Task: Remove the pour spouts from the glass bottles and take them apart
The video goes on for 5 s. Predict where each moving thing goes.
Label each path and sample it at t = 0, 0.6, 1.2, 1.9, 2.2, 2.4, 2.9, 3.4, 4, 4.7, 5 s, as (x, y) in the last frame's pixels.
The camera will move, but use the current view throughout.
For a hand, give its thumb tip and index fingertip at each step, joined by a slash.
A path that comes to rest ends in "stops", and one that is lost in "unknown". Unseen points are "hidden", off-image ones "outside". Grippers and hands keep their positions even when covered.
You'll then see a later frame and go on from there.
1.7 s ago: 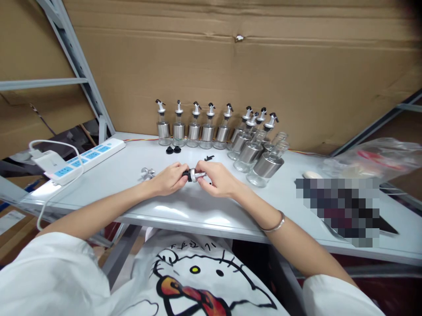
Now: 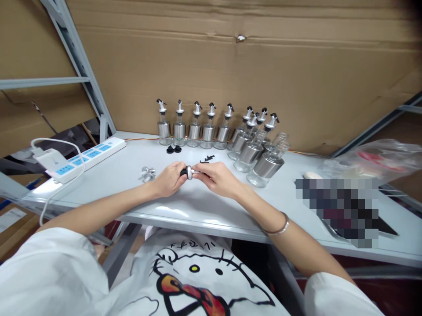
silver pour spout: (191, 172) (192, 163) (195, 163) (197, 163) hidden hidden hidden hidden hidden hidden hidden
round black spout base: (185, 172) (185, 164) (190, 165) (194, 167) (193, 171) (193, 172) (192, 173) stops
left hand: (188, 174)/(182, 176) (188, 167)/(179, 171) (185, 167)/(186, 171) (192, 171)/(190, 165) (192, 177)/(193, 167) (190, 178)/(191, 169) (191, 180)/(186, 170) (190, 181)/(186, 169) (189, 182)/(185, 170) (190, 180)/(186, 169) (190, 178)/(187, 167)
right hand: (193, 175)/(196, 180) (195, 165)/(198, 162) (193, 170)/(188, 162) (197, 171)/(195, 163) (196, 178)/(197, 168) (196, 180)/(197, 169) (196, 179)/(196, 169) (195, 179)/(194, 171) (194, 183)/(193, 175) (193, 180)/(193, 172) (191, 179)/(192, 171)

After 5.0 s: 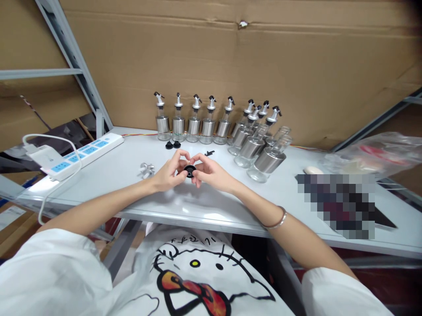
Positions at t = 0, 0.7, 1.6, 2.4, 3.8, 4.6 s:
silver pour spout: hidden hidden (190, 162) (198, 166) stops
left hand: (190, 175)/(187, 163) (188, 176)/(185, 166) (190, 173)/(191, 162) (194, 176)/(198, 168) (194, 176)/(200, 172) (194, 173)/(199, 167)
right hand: (191, 175)/(192, 167) (195, 181)/(192, 169) (194, 175)/(196, 164) (214, 160)/(205, 161) (205, 160)/(208, 162) (203, 163)/(203, 159)

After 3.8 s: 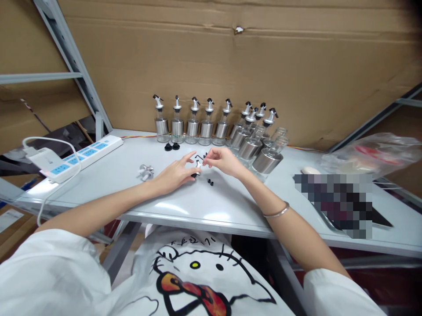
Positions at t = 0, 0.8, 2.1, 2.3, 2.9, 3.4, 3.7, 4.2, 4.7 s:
silver pour spout: (198, 168) (197, 166) (194, 164) (193, 164) (193, 164) (191, 163) (195, 167) (195, 167) (209, 145)
round black spout base: (195, 175) (194, 172) (191, 171) (190, 170) (191, 171) (191, 172) (193, 176) (195, 176) (207, 151)
black spout lever: (200, 158) (199, 160) (194, 158) (194, 158) (194, 157) (191, 156) (195, 161) (196, 159) (213, 143)
left hand: (193, 177)/(199, 173) (193, 175)/(198, 168) (190, 173)/(196, 167) (188, 172)/(195, 166) (191, 173)/(195, 166) (191, 174)/(195, 166) (193, 178)/(195, 170) (193, 176)/(195, 169) (186, 168)/(193, 162)
right hand: (204, 162)/(207, 163) (202, 164)/(201, 160) (194, 170)/(202, 171) (194, 170)/(200, 169) (195, 169)/(203, 171) (195, 169)/(198, 171) (193, 172)/(205, 176) (191, 165)/(196, 171) (207, 145)/(204, 144)

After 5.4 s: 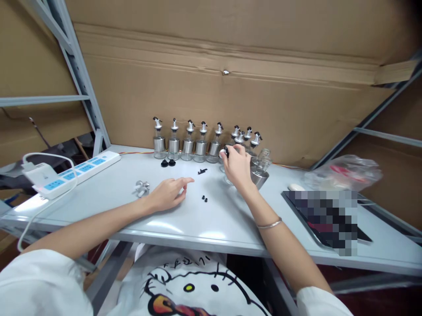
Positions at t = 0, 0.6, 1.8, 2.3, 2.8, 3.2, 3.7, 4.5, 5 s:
silver pour spout: (223, 153) (210, 158) (211, 165) (205, 166) (201, 167) (202, 170) (204, 172) (205, 178) (203, 177)
round black spout base: hidden hidden (205, 169) (202, 174) (200, 177) (202, 180) (202, 182) (202, 188) (202, 186)
black spout lever: (227, 151) (217, 156) hidden (210, 158) (198, 156) (200, 158) (204, 161) (205, 168) (203, 166)
glass bottle with steel sleeve: (224, 170) (209, 173) (190, 201) (194, 202) (195, 204) (196, 211) (196, 211) (195, 213) (195, 208)
left hand: (182, 190)/(192, 183) (188, 194)/(190, 176) (196, 220)/(199, 203) unknown
right hand: (223, 152)/(223, 148) (210, 157)/(205, 152) (215, 158)/(197, 160) (206, 175)/(193, 165) (206, 168)/(191, 171) (208, 172)/(195, 175) (208, 175)/(195, 175) (209, 179)/(194, 177) (196, 198)/(192, 183)

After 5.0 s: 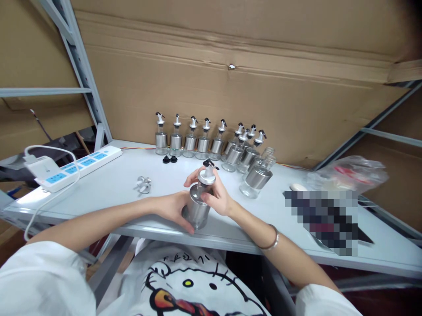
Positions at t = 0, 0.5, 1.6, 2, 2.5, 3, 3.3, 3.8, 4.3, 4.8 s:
silver pour spout: (208, 174) (257, 140) (254, 145) stops
round black spout base: (206, 183) (251, 146) (251, 151) stops
black spout lever: (209, 162) (265, 130) (257, 138) stops
glass bottle with steel sleeve: (197, 205) (227, 169) (242, 166) stops
silver pour spout: (142, 186) (142, 186) (142, 186) (142, 186) (142, 186) (142, 186) (147, 182) (159, 181) (188, 180) (192, 180)
left hand: (195, 236)/(207, 207) (196, 227)/(207, 200) (196, 222)/(206, 199) (196, 219)/(206, 202) (195, 212)/(203, 200) (159, 190)/(166, 175) (142, 195)/(156, 181) (159, 190)/(162, 184) (189, 185)/(191, 176) (191, 191)/(186, 179)
right hand: (199, 195)/(196, 180) (238, 153)/(244, 147) (240, 154)/(254, 138) (215, 173)/(215, 174) (221, 170)/(229, 169) (221, 171)/(228, 169) (216, 173)/(221, 165) (211, 175)/(216, 166) (207, 172)/(205, 170) (204, 164)/(204, 179)

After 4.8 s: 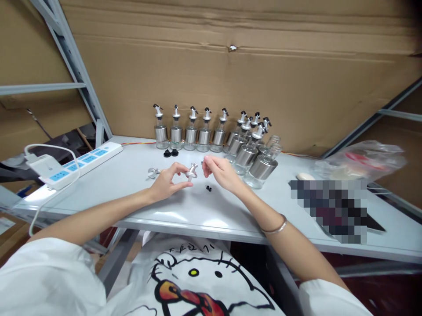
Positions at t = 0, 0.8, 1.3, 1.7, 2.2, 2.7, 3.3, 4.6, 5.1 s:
silver pour spout: (191, 173) (193, 178) (193, 179) (194, 182) (195, 187) stops
small black spout tip cap: (208, 187) (208, 187) (208, 187) (208, 187) (208, 187) (209, 186) (212, 184) (202, 176) (202, 176)
left hand: (192, 184)/(187, 173) (192, 190)/(191, 174) (194, 193)/(199, 179) (194, 195)/(199, 184) (196, 200)/(200, 190) stops
right hand: (204, 156)/(205, 172) (198, 170)/(196, 174) (197, 171)/(194, 173) (200, 170)/(199, 175) (206, 184)/(210, 188) (209, 182)/(212, 187) (216, 184)/(210, 187) (204, 181)/(200, 172) (203, 180)/(200, 171)

